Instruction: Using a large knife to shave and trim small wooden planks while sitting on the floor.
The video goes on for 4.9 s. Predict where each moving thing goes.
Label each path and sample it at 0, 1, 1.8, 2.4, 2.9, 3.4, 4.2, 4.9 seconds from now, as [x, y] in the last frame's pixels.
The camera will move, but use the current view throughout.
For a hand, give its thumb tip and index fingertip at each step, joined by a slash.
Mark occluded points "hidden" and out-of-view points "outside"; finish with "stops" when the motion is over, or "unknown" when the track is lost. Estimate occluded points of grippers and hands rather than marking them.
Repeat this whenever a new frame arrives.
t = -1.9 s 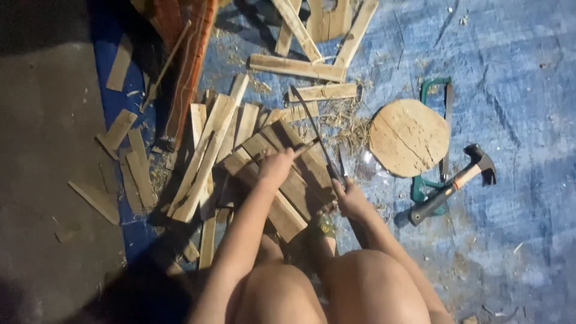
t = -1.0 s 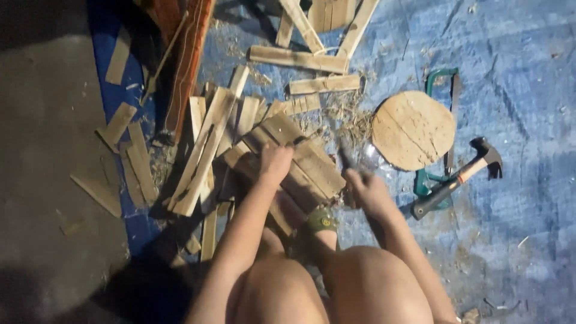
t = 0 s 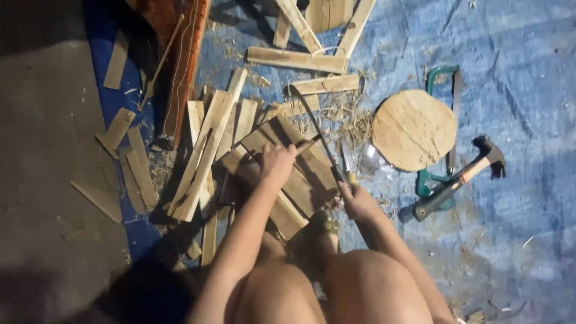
large hooked knife: [332, 162] [352, 126] [336, 157] [356, 140] [337, 160] [344, 150] [327, 161] [348, 144]
right hand: [338, 184]/[343, 196] [353, 164]/[358, 177] [342, 176]/[346, 189] [359, 161]/[367, 174] [342, 177]/[344, 191] [351, 174]/[347, 189] [333, 183]/[335, 197] [353, 173]/[352, 181]

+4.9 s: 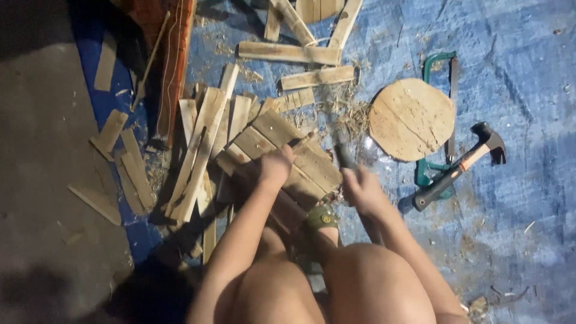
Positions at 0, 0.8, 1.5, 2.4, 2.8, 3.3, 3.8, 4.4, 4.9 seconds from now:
large hooked knife: [339, 142] [327, 165] [326, 156] [338, 152] [346, 127] [328, 154] [325, 164] [324, 160] [320, 161]
small brown wood piece: [300, 144] [302, 146] [293, 143] [294, 143] [289, 152] stops
left hand: [295, 156]/[283, 155] [296, 159]/[285, 156] [290, 157]/[277, 156] [293, 157]/[277, 154] [286, 165]/[272, 163] [289, 168]/[278, 164] [290, 168]/[281, 166] [288, 164]/[278, 163] [293, 164]/[280, 163]
right hand: [344, 171]/[344, 179] [334, 182]/[341, 188] [332, 174]/[337, 181] [339, 172]/[335, 182] [357, 166]/[351, 171] [340, 173]/[339, 193] [335, 181]/[339, 198] [332, 179]/[339, 194] [327, 179]/[332, 189]

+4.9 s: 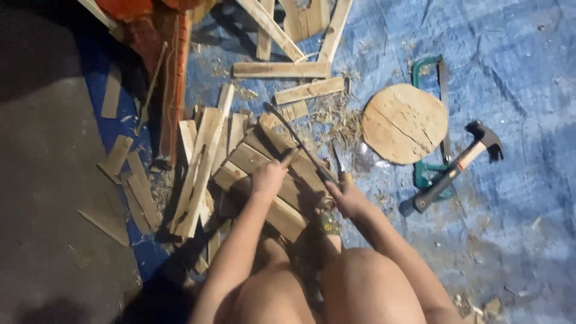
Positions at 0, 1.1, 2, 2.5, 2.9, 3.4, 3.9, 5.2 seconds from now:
large hooked knife: [318, 166] [328, 157] [319, 165] [323, 164] [327, 143] [318, 166] [321, 167] [319, 160]
right hand: [325, 182]/[333, 193] [332, 179]/[337, 187] [331, 186]/[339, 200] [331, 180]/[339, 198] [337, 174]/[340, 189] [329, 185]/[337, 198] [330, 185]/[339, 199] [335, 180]/[343, 196]

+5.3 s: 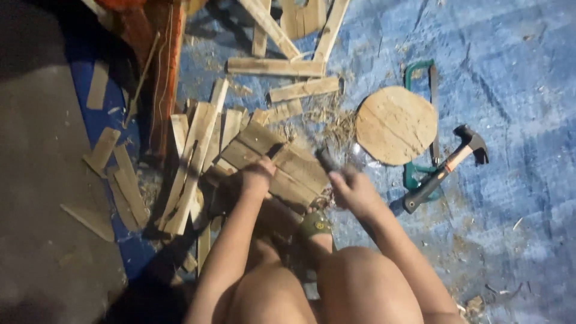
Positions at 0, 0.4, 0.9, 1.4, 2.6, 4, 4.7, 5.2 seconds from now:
large hooked knife: [321, 155] [312, 172] [318, 160] [324, 151] [320, 158] [292, 193] [297, 190] [310, 181]
small brown wood piece: [278, 154] [280, 157] [277, 158] [250, 177] [262, 169] stops
long plank with dark split: [188, 168] [188, 168] [188, 168] [188, 168] [190, 169] [224, 194] [230, 191] [228, 191]
left hand: [277, 166]/[266, 165] [273, 172]/[264, 165] [269, 175]/[258, 168] [249, 186]/[235, 186] [154, 232]/[154, 234] [177, 237]/[170, 237] [186, 235]/[178, 236] [189, 236]/[181, 239]
right hand: [329, 176]/[335, 181] [318, 186]/[324, 193] [333, 178]/[323, 204] [339, 181]/[330, 198] [337, 191]/[335, 212] [316, 209]/[325, 205] [321, 208]/[327, 193] [322, 197]/[330, 197]

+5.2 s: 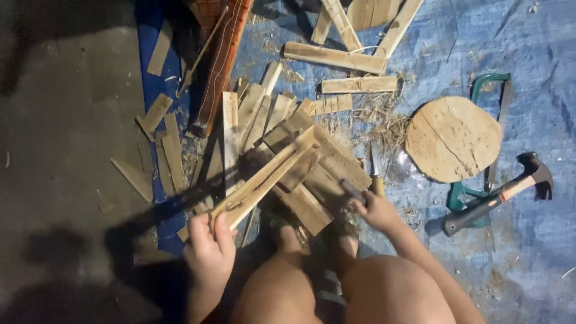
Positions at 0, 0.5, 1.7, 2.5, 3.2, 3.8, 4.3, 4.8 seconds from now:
large hooked knife: [343, 184] [330, 185] [330, 187] [338, 172] [335, 185] [315, 184] [319, 197] [326, 192]
long plank with dark split: [263, 180] [260, 181] [279, 164] [260, 169] [265, 151] [260, 143] [252, 161] [264, 156]
left hand: [223, 218]/[215, 219] [221, 216]/[213, 218] [252, 210]/[242, 206] [241, 201]/[232, 197] [239, 176]/[230, 174] [248, 177]/[235, 175] [230, 186]/[219, 182] [237, 166]/[224, 163]
right hand: [353, 202]/[361, 203] [347, 209]/[358, 211] [353, 214]/[359, 211] [352, 196]/[362, 200] [346, 206]/[353, 202] [336, 207]/[343, 200] [345, 223]/[352, 215] [347, 218]/[355, 208]

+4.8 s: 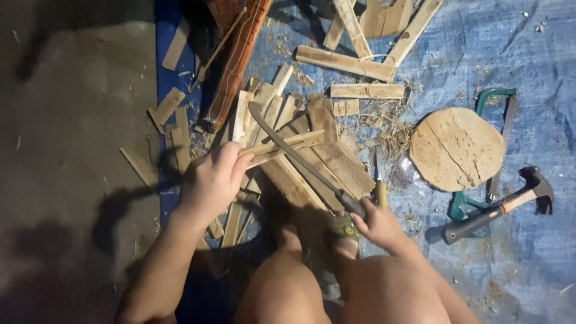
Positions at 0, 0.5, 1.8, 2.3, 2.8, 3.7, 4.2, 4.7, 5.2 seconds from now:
large hooked knife: [334, 190] [335, 193] [358, 182] [382, 164] [380, 179] [372, 158] [380, 171] [383, 171] [388, 168]
long plank with dark split: [277, 148] [285, 149] [241, 160] [137, 153] [119, 159] [218, 82] stops
pale narrow plank: [240, 126] [240, 126] [240, 126] [240, 126] [240, 126] [157, 110] [200, 69] [267, 126] [246, 117]
left hand: [252, 155]/[240, 152] [258, 153]/[242, 155] [176, 157]/[171, 158] [136, 184]/[142, 185] [188, 188]/[197, 187] [222, 185]/[230, 197] [206, 181]/[211, 177] [246, 195]/[248, 193] [255, 197]/[260, 202]
right hand: [354, 216]/[361, 208] [351, 218]/[359, 221] [362, 204]/[366, 205] [377, 187]/[390, 192] [382, 194]/[397, 201] [350, 120]/[360, 112] [402, 157]/[409, 163] [373, 190]/[382, 197] [377, 185]/[383, 189]

